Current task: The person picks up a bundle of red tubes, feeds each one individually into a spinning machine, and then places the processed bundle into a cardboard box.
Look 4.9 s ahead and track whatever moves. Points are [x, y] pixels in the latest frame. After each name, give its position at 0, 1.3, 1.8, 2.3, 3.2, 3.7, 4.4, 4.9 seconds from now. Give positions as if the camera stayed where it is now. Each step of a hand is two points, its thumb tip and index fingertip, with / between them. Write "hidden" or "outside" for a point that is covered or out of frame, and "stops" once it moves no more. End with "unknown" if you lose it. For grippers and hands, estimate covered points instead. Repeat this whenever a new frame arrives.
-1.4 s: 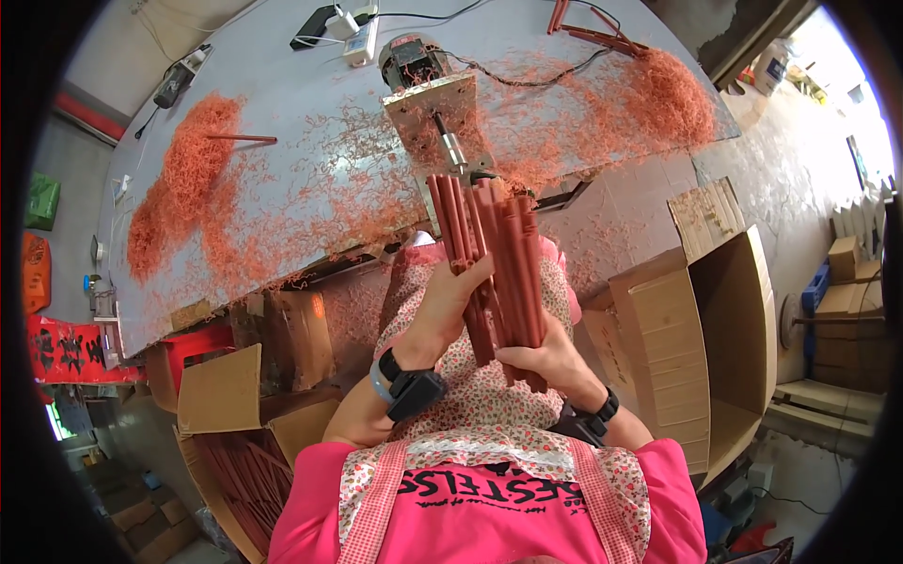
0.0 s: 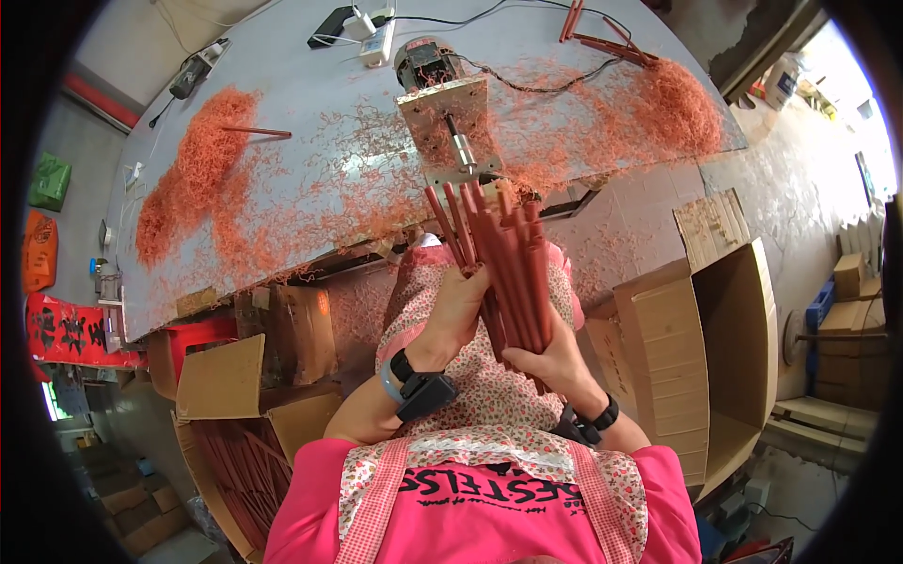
bundle of red tubes: [511, 279] [531, 270] [544, 280] [546, 282] [559, 279] [533, 283] [539, 270] [538, 315]
left hand: [501, 256]/[508, 251] [494, 244]/[506, 246] [508, 255]/[518, 262] [504, 254]/[514, 267] [511, 254]/[524, 271] [492, 243]/[510, 259] [506, 234]/[520, 246] [380, 189]/[410, 197]
right hand: [509, 351]/[519, 301] [509, 342]/[507, 297] [525, 350]/[523, 298] [532, 351]/[522, 298] [537, 352]/[535, 326] [514, 344]/[521, 309] [524, 343]/[522, 318] [528, 396]/[525, 365]

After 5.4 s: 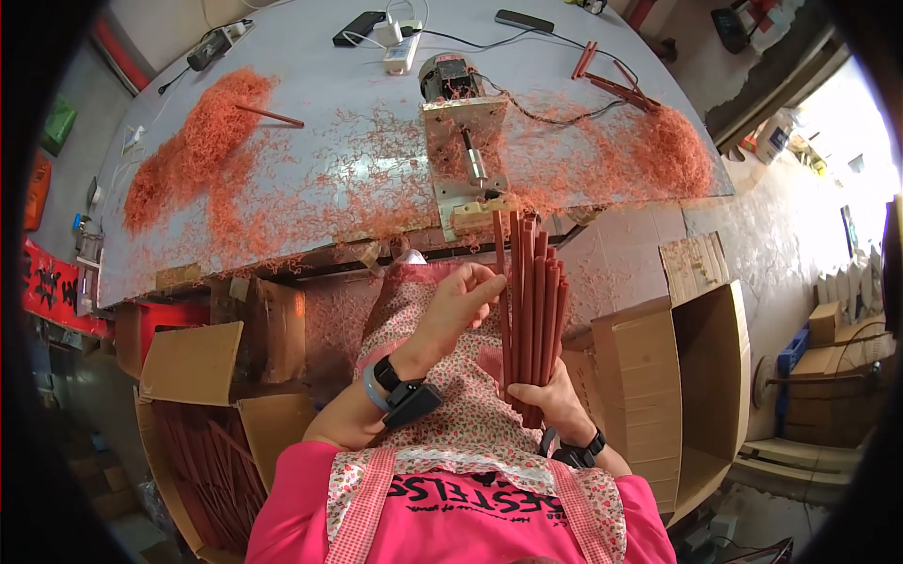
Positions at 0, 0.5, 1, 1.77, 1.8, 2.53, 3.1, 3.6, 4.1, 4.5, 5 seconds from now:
bundle of red tubes: [532, 313] [534, 287] [499, 382] [440, 319] [440, 311] [453, 345] [439, 331] [454, 316] [450, 331] [444, 305] [442, 310]
left hand: [496, 273]/[502, 286] [498, 255]/[508, 268] [486, 355]/[489, 352] [473, 300]/[478, 275] [464, 285]/[467, 260] [468, 317]/[473, 301] [460, 301]/[454, 285] [470, 285]/[468, 265] [462, 310]/[464, 290] [467, 288]/[462, 266] [459, 291]/[454, 269]
right hand: [511, 385]/[508, 355] [513, 355]/[508, 330] [555, 383]/[539, 359] [487, 292]/[469, 268] [472, 308]/[459, 290] [505, 268]/[481, 266] [504, 270]/[483, 270] [497, 301]/[486, 295] [500, 296]/[485, 288] unknown

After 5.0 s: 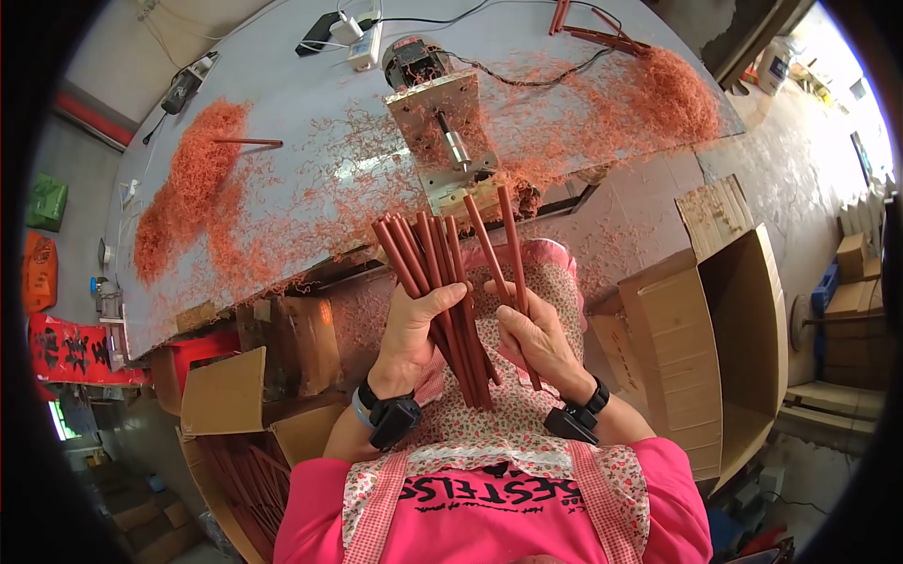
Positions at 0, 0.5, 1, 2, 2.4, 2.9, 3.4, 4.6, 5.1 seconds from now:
bundle of red tubes: [447, 307] [450, 307] [465, 286] [454, 288] [466, 275] [459, 287] [474, 289] [489, 283] [493, 277]
left hand: [460, 286]/[454, 262] [465, 287]/[458, 264] [483, 260]/[475, 244] [473, 271]/[464, 254] [482, 254]/[474, 238] [477, 263]/[473, 253] [482, 266]/[479, 249] [493, 260]/[495, 251] [490, 250]/[489, 239]
right hand: [501, 307]/[487, 286] [495, 315]/[488, 285] [501, 321]/[502, 286] [503, 284]/[499, 267] [502, 313]/[495, 289] [507, 272]/[500, 262] [505, 292]/[504, 282] [512, 302]/[507, 287] [495, 321]/[493, 292]

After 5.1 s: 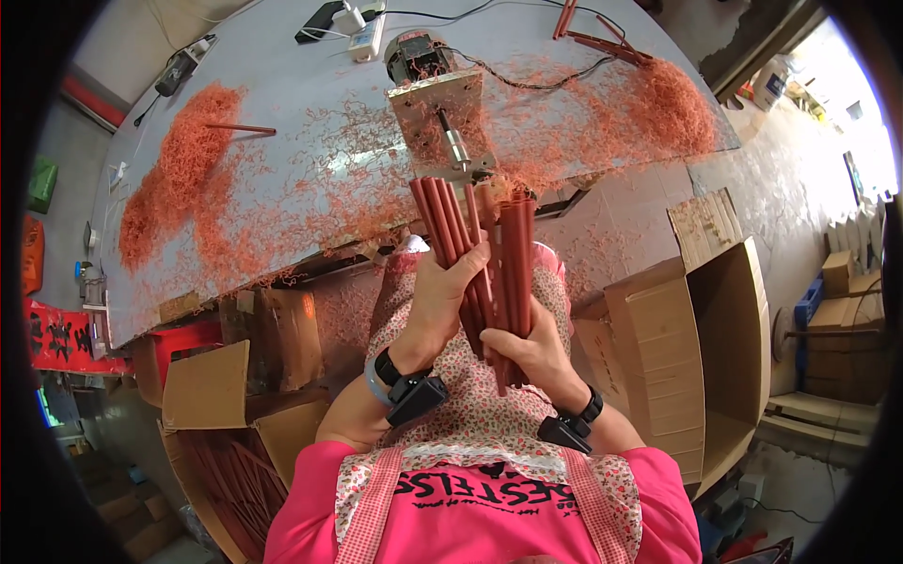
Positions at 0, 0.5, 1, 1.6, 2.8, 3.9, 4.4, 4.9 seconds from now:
bundle of red tubes: [488, 279] [483, 301] [479, 276] [496, 280] [499, 258] [503, 284] [520, 280] [515, 271]
left hand: [487, 252]/[484, 241] [488, 302]/[488, 287] [466, 264]/[462, 249] [470, 275]/[467, 262] [483, 222]/[484, 227] [491, 244]/[497, 248] [496, 244]/[501, 250] [490, 236]/[495, 238]
right hand: [488, 324]/[487, 294] [506, 300]/[500, 273] [498, 303]/[491, 282] [500, 302]/[497, 288] [500, 301]/[497, 281] [496, 337]/[497, 300] [506, 326]/[503, 306] [506, 325]/[505, 300]

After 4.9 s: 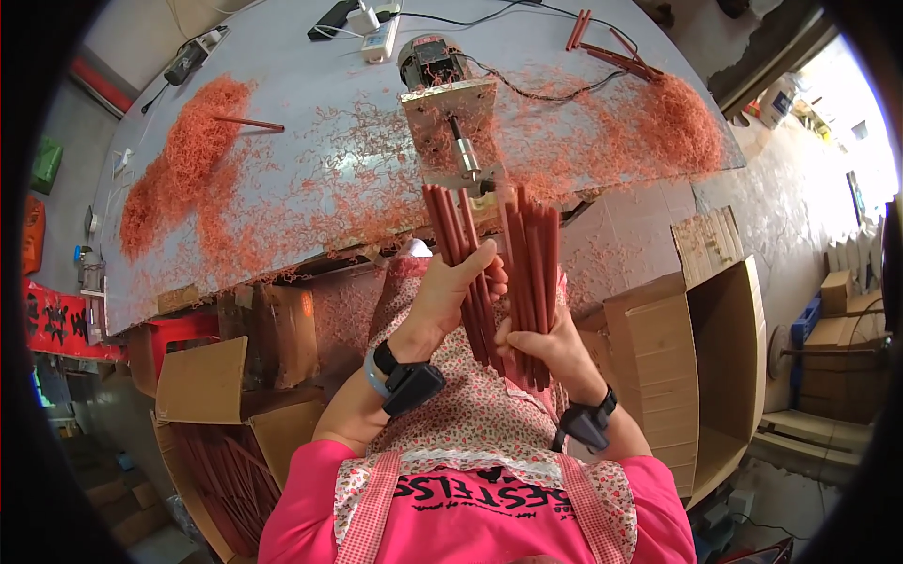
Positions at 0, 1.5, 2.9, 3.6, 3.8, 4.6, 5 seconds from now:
bundle of red tubes: [519, 282] [511, 303] [534, 298] [533, 299] [529, 285] [528, 284] [534, 305]
left hand: [496, 245]/[500, 248] [502, 256]/[508, 250] [497, 257]/[504, 264] [499, 252]/[507, 265] [497, 235]/[505, 244] [496, 236]/[506, 249] [503, 241]/[516, 258]
right hand: [507, 335]/[507, 310] [507, 365]/[512, 311] [515, 354]/[516, 307] [518, 360]/[514, 319] [510, 336]/[511, 302] [515, 332]/[511, 285] [507, 364]/[510, 321]

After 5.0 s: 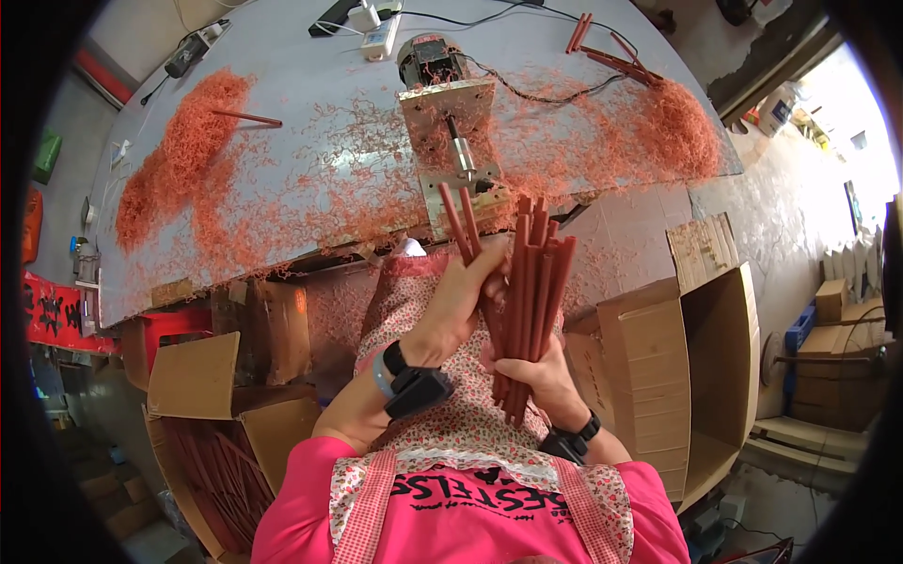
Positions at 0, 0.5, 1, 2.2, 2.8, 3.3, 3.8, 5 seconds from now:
bundle of red tubes: [526, 307] [533, 299] [539, 305] [418, 331] [411, 356] [421, 367] [425, 363] [417, 362]
left hand: [496, 243]/[510, 260] [484, 236]/[504, 249] [491, 255]/[510, 266] [402, 344]/[394, 319] [405, 383]/[393, 350] [416, 404]/[411, 368] [415, 401]/[410, 365] [423, 399]/[419, 356]
right hand: [499, 366]/[502, 323] [507, 350]/[511, 304] [515, 366]/[515, 320] [440, 334]/[424, 309] [429, 365]/[415, 344] [450, 370]/[436, 353] [452, 362]/[445, 355] [474, 358]/[472, 312]

